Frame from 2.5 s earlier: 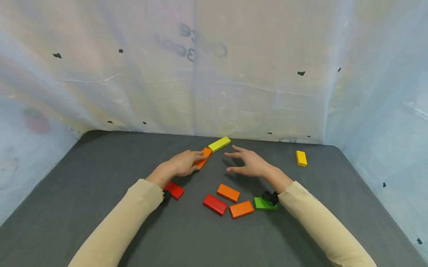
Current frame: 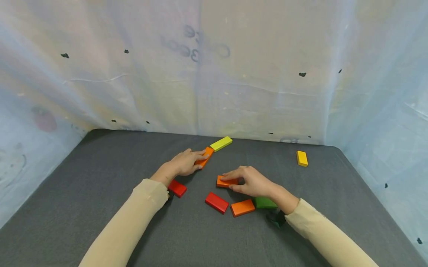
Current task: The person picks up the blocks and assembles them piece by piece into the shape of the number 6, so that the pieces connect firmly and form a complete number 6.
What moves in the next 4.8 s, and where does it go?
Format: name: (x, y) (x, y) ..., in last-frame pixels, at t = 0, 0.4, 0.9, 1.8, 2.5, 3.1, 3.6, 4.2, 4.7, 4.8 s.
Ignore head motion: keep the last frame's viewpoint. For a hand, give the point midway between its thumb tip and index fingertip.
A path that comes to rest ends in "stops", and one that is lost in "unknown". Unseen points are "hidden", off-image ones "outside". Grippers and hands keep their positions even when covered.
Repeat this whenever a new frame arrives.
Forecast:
orange block: (227, 182) (222, 172) (218, 168) (216, 166) stops
right hand: (223, 184) (216, 174) (213, 170) (210, 168) (213, 170) (216, 184) (213, 193) (211, 203) stops

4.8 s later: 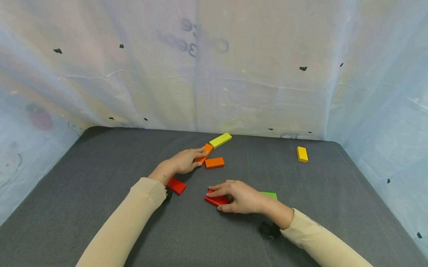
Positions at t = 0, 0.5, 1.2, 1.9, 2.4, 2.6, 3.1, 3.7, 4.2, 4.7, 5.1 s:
red block: (217, 199) (219, 194) (226, 183) (232, 174) (234, 168) (233, 168) stops
right hand: (209, 202) (212, 198) (220, 187) (226, 177) (227, 171) (227, 169) (230, 167) (229, 166) (227, 166) (230, 169) (237, 176)

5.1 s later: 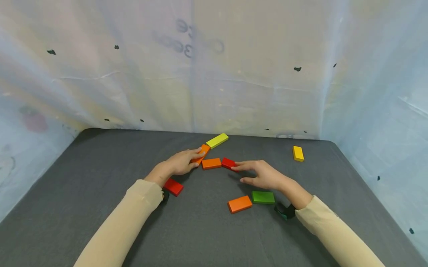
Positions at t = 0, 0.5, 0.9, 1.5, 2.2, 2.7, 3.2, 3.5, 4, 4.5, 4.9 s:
green block: (263, 197) (263, 197) (263, 197) (263, 197) (264, 199) (262, 196) (261, 197) (261, 197) (257, 195) (250, 185) (247, 183)
right hand: (234, 176) (243, 184) (246, 188) (252, 199) (255, 199) (253, 197) (256, 199) (257, 198) (253, 197) (246, 186) (243, 184)

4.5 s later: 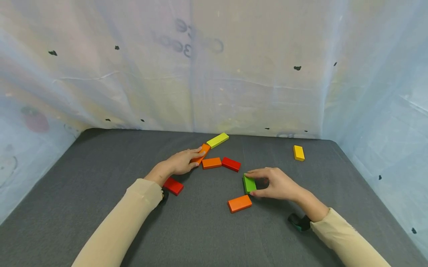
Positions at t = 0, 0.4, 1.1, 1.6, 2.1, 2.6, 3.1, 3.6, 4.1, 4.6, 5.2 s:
green block: (249, 185) (246, 182) (243, 179) stops
right hand: (246, 185) (243, 183) (239, 182) (239, 182) (237, 199) (236, 204) (236, 204) (232, 201) (233, 199) (235, 187) (238, 184)

